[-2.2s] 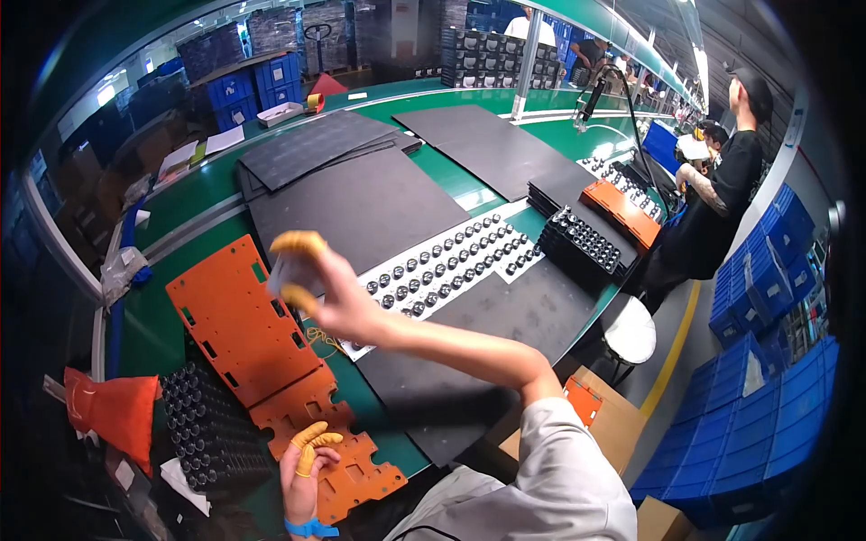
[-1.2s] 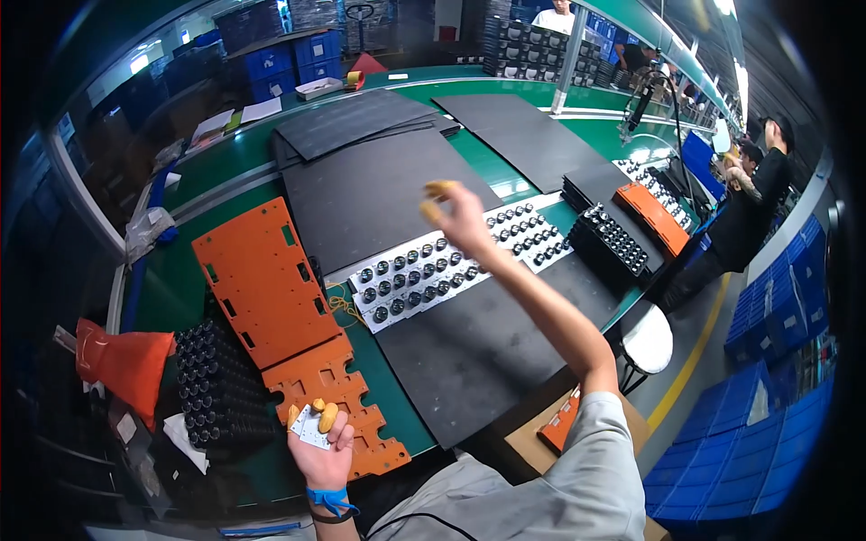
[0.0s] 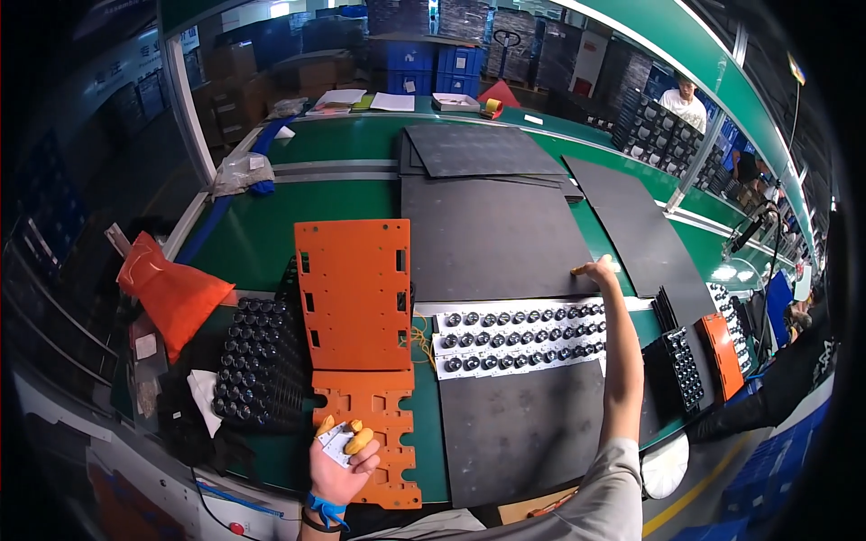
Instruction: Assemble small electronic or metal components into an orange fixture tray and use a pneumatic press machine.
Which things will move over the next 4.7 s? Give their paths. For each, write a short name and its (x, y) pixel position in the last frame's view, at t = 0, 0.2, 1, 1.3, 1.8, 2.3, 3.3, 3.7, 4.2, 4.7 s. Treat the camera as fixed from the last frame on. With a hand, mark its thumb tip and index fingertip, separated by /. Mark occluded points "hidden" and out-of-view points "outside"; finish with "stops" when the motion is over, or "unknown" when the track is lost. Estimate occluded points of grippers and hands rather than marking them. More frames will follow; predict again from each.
large dark gray mat: (494, 241) (500, 239) (519, 220) (528, 225) (523, 191) (521, 186) (492, 154) stops
small white square board: (341, 448) (344, 446) (342, 446) (341, 446) (341, 448) (341, 453) (365, 451) (359, 451) (349, 460) (338, 468)
small white square board: (333, 438) (337, 436) (334, 437) (333, 437) (333, 440) (334, 445) (356, 441) (340, 443) (319, 455) (310, 453)
right hand: (574, 270)/(598, 263) (580, 264)/(601, 258) (621, 205)/(623, 215) (643, 222)/(638, 227) (614, 223)/(613, 226) (561, 214)/(558, 227) (504, 192)/(507, 185) (338, 334)/(316, 304) (278, 349)/(291, 334) (278, 345)/(296, 334)

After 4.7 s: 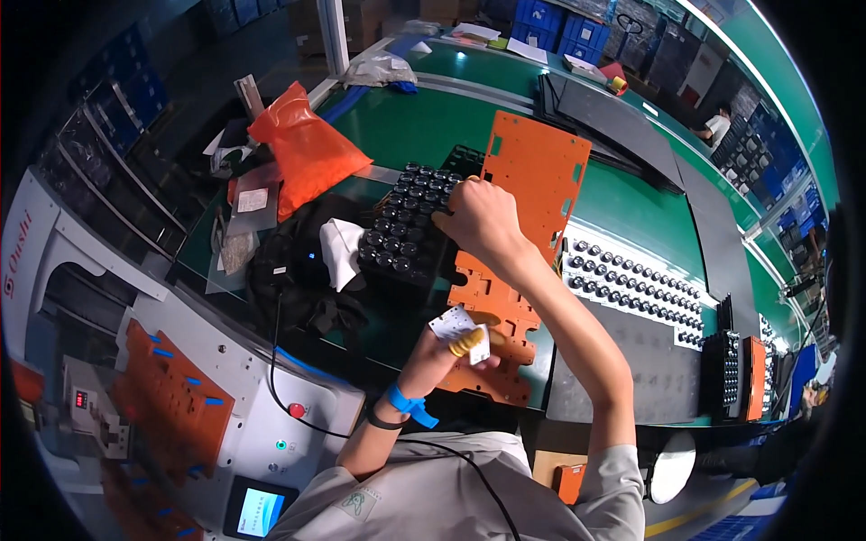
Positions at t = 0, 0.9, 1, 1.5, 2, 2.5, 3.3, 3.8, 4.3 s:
small white square board: (476, 345) (490, 341) (490, 343) (487, 342) (495, 337) (518, 323) (543, 306) (530, 304) (532, 299)
small white square board: (451, 325) (458, 330) (459, 330) (459, 331) (467, 330) (473, 327) (454, 335) (456, 338) (436, 329)
left hand: (478, 332)/(490, 324) (477, 337)/(489, 317) (477, 337)/(492, 321) (484, 334)/(486, 316) (499, 337)/(494, 320) (502, 326)/(485, 308) (483, 333)/(481, 326) (485, 336)/(485, 330) (440, 331)/(453, 320)
right hand: (438, 216)/(458, 211) (510, 349)/(509, 330) (510, 347)/(508, 330) (502, 349)/(505, 330) (505, 357)/(514, 342) (507, 349)/(526, 341) (550, 305)/(548, 312) (535, 303)/(537, 322) (529, 290)/(546, 283)

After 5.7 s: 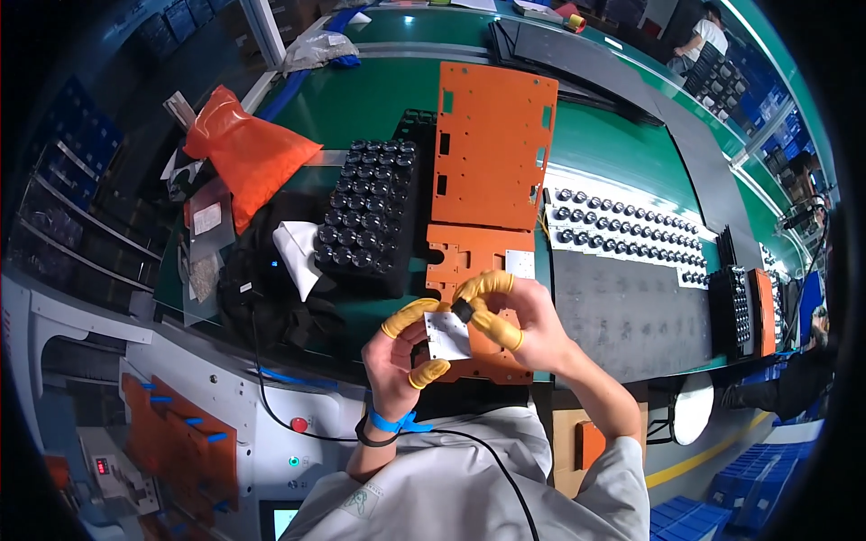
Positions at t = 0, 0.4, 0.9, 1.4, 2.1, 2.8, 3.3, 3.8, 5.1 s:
orange hinged fixture tray: (487, 216) (487, 216) (487, 216) (487, 216) (487, 216) (487, 216) (487, 216) (487, 216) (471, 300)
small white square board: (447, 335) (468, 348) (480, 348) (483, 341) (484, 359) (529, 302) (519, 300) (518, 303) hidden
small black lens component: (463, 310) (474, 324) (482, 331) (483, 333) (479, 348) hidden hidden hidden hidden
left hand: (451, 365)/(423, 298) (462, 370)/(443, 307) (477, 362)/(460, 312) (485, 361)/(465, 312) (434, 343)/(481, 323) (417, 315)/(464, 316) (421, 315)/(464, 317) (454, 324)/(478, 315) (382, 380)/(397, 387)
right hand: (472, 313)/(463, 298) (485, 332)/(471, 312) (499, 342)/(491, 321) (497, 345)/(493, 319) (495, 376)/(491, 334) (535, 306)/(541, 313) (526, 306)/(534, 312) (548, 134)/(583, 103) (521, 373)/(517, 342)

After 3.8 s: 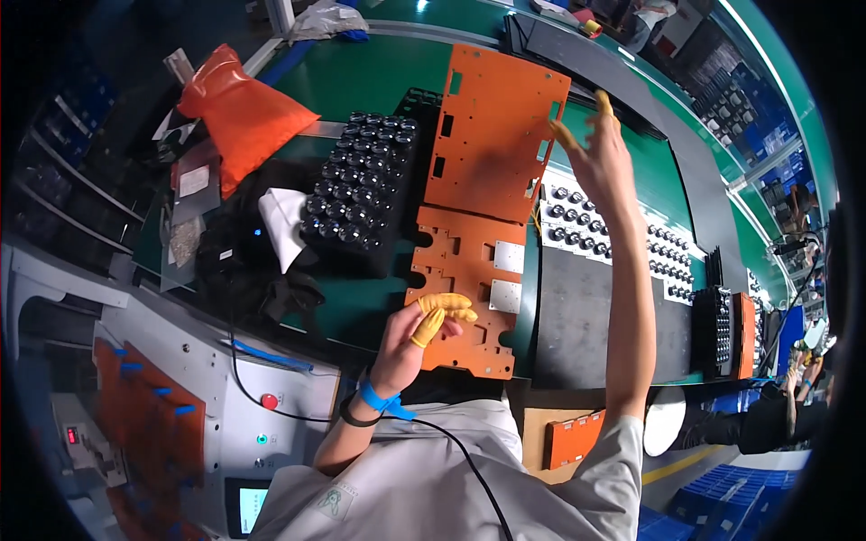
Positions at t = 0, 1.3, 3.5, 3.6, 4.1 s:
orange hinged fixture tray: (480, 207) (453, 288) (463, 294) stops
left hand: (437, 311)/(462, 304) (358, 363)/(372, 371) (268, 186)/(251, 173) (224, 265)/(218, 249) (253, 371)/(231, 358)
right hand: (552, 130)/(592, 104) (500, 368)/(498, 336) (429, 395)/(423, 391) (412, 398)/(405, 394) (389, 412)/(377, 408)

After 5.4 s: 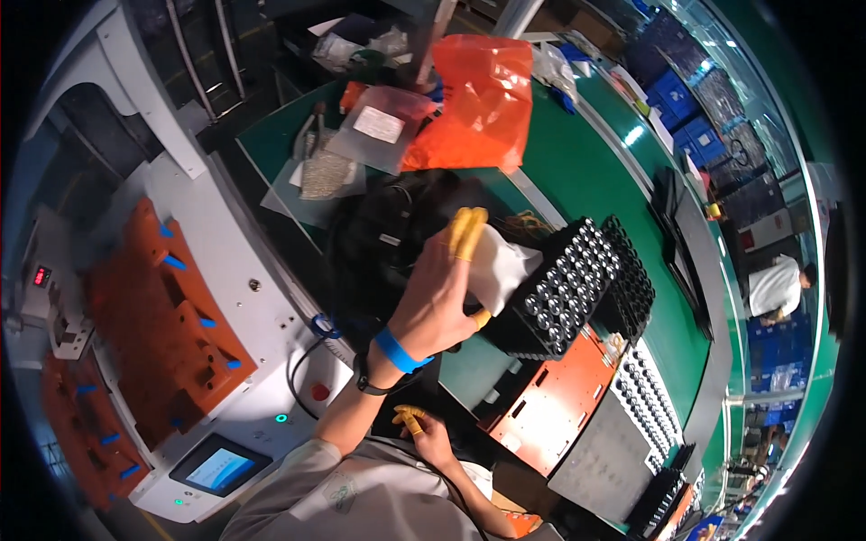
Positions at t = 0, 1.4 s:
translucent plastic bag with white label: (379, 126) (374, 85)
left hand: (484, 301)/(481, 217) (355, 117)/(347, 110)

